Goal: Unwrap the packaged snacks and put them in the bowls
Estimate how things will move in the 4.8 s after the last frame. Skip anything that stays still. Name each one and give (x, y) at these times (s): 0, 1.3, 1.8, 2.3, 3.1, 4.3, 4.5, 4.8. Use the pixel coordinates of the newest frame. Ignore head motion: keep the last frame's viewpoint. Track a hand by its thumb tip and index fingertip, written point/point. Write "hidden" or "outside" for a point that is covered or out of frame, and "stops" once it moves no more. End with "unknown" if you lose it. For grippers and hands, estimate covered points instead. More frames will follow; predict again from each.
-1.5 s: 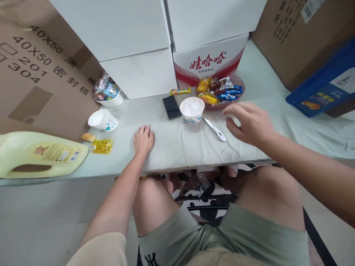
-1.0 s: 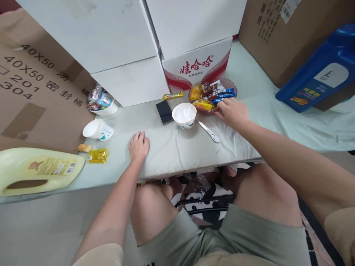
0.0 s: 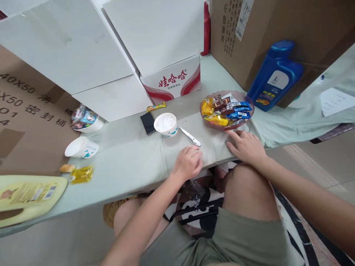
red translucent bowl of snacks: (227, 110) (211, 66) stops
white rectangular bowl: (89, 123) (89, 123) (89, 123) (89, 123) (88, 124) (115, 127) (122, 121) (132, 113)
wrapped light blue snack pack: (89, 118) (89, 118) (89, 118) (89, 118) (89, 118) (114, 121) (119, 115) (124, 107)
left hand: (198, 158)/(200, 154) (226, 140)/(226, 132) (227, 147)/(227, 143) (146, 171)/(148, 172) (106, 130)/(101, 128) (116, 137)/(124, 135) (120, 134)/(127, 133) (126, 131)/(131, 128)
right hand: (228, 142)/(227, 132) (207, 105)/(206, 100) (214, 121)/(209, 118) (162, 165)/(157, 159) (163, 167)/(158, 163) stops

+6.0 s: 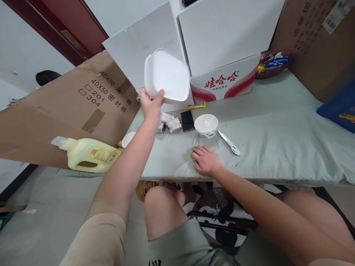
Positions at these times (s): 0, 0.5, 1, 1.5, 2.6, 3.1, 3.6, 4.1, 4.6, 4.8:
white rectangular bowl: (167, 75) (257, 113) (232, 107) stops
round paper bowl with blue print: (206, 126) (206, 126) (205, 122) (205, 107) stops
gold and blue snack bundle: (174, 125) (174, 125) (174, 125) (174, 125) (174, 125) (175, 125) (189, 134) (212, 148) (202, 144) (200, 147)
clear plastic wrap: (174, 125) (174, 125) (174, 125) (174, 125) (174, 125) (175, 125) (189, 134) (212, 148) (202, 144) (200, 147)
left hand: (163, 91)/(153, 86) (241, 123)/(252, 118) (215, 139)/(214, 138) (195, 146)/(199, 148) (195, 150)/(199, 147) (193, 151)/(195, 148) (193, 152)/(197, 151) (210, 149)/(209, 142) (205, 148)/(198, 139) (203, 153)/(195, 140)
right hand: (195, 162)/(193, 157) (195, 160)/(190, 152) (195, 161)/(193, 155) (198, 159)/(196, 156) (198, 131)/(194, 127) (180, 135)/(173, 128) unknown

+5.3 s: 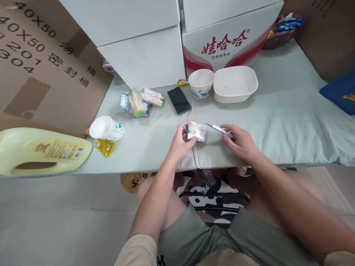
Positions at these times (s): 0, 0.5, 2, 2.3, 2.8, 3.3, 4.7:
white utility knife: (221, 131) (221, 133) (260, 133) stops
gold and blue snack bundle: (196, 132) (195, 129) (208, 145) (207, 142) (210, 133) (210, 135) (213, 145)
clear plastic wrap: (196, 132) (195, 129) (197, 139) (198, 139) (198, 133) (200, 134) (206, 156)
left hand: (196, 139)/(189, 124) (195, 136)/(185, 122) (195, 132)/(188, 130) (188, 131)/(182, 134) (189, 136)/(181, 120) (178, 128)/(176, 125) (192, 163)/(193, 160)
right hand: (224, 136)/(218, 129) (225, 135)/(217, 131) (218, 143)/(209, 137) (228, 137)/(224, 139) (221, 140)/(221, 123) (238, 134)/(241, 133) (224, 149)/(220, 151)

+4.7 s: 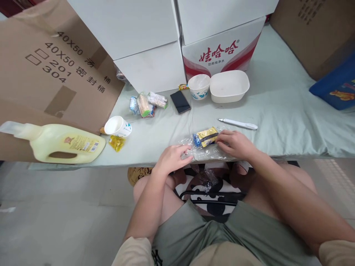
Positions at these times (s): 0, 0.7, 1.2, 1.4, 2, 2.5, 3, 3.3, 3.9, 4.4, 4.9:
gold and blue snack bundle: (206, 137) (206, 137) (206, 137) (206, 137) (206, 137) (206, 137) (206, 135) (214, 129) (219, 92) (222, 92) (222, 92)
clear plastic wrap: (202, 149) (202, 148) (208, 144) (206, 144) (201, 142) (201, 140) (197, 138) (199, 142) (204, 138) (190, 139) (197, 137)
left hand: (189, 154)/(191, 152) (185, 148)/(186, 134) (184, 136)/(185, 138) (185, 135)/(184, 132) (176, 121)/(176, 125) (177, 122)/(177, 126) (180, 121)/(185, 130) (179, 122)/(181, 130) (179, 123)/(179, 128) (162, 122)/(159, 122) (186, 154)/(191, 151)
right hand: (218, 142)/(215, 144) (223, 137)/(218, 132) (231, 123)/(228, 122) (231, 122)/(229, 120) (229, 117)/(229, 121) (234, 116)/(237, 111) (203, 145)/(202, 130) (213, 134)/(212, 124) (221, 92)/(219, 83) (218, 146)/(210, 140) (234, 151)/(217, 143)

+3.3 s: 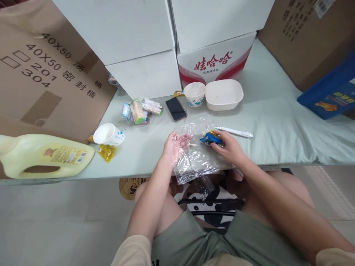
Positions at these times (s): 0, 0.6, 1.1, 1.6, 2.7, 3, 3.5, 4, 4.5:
gold and blue snack bundle: (212, 139) (216, 101) stops
clear plastic wrap: (197, 151) (201, 147) (187, 148) (195, 146) (189, 147) (191, 153) (196, 153) (195, 150) (190, 145)
left hand: (176, 130)/(178, 139) (175, 132)/(176, 137) (158, 131)/(154, 130) (184, 165)/(189, 161) (158, 140)/(157, 144) (157, 137)/(160, 144) (170, 146)/(167, 147) (172, 147)/(166, 144) (164, 142)/(162, 138)
right hand: (211, 144)/(210, 133) (217, 101)/(215, 92) (216, 156)/(207, 149) (233, 161)/(215, 153) (220, 139)/(218, 147) (217, 135)/(218, 142) (222, 133)/(222, 140) (222, 134)/(222, 133) (215, 144)/(218, 134)

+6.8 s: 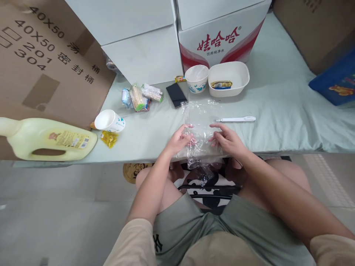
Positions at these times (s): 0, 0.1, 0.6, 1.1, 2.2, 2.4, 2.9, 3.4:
clear plastic wrap: (201, 135) (200, 137) (204, 136) (203, 140) (201, 136) (200, 136) (202, 136) (214, 126)
left hand: (195, 133)/(194, 129) (195, 138)/(194, 133) (192, 136)/(193, 132) (191, 138)/(186, 129) (193, 134)/(191, 128) (191, 133)/(190, 129) (194, 138)/(190, 129) (214, 131)/(206, 121)
right hand: (211, 132)/(208, 128) (213, 132)/(208, 125) (214, 130)/(212, 129) (219, 128)/(214, 121) (210, 135)/(209, 132) (212, 135)/(207, 129) (211, 137)/(214, 130) (216, 129)/(217, 130)

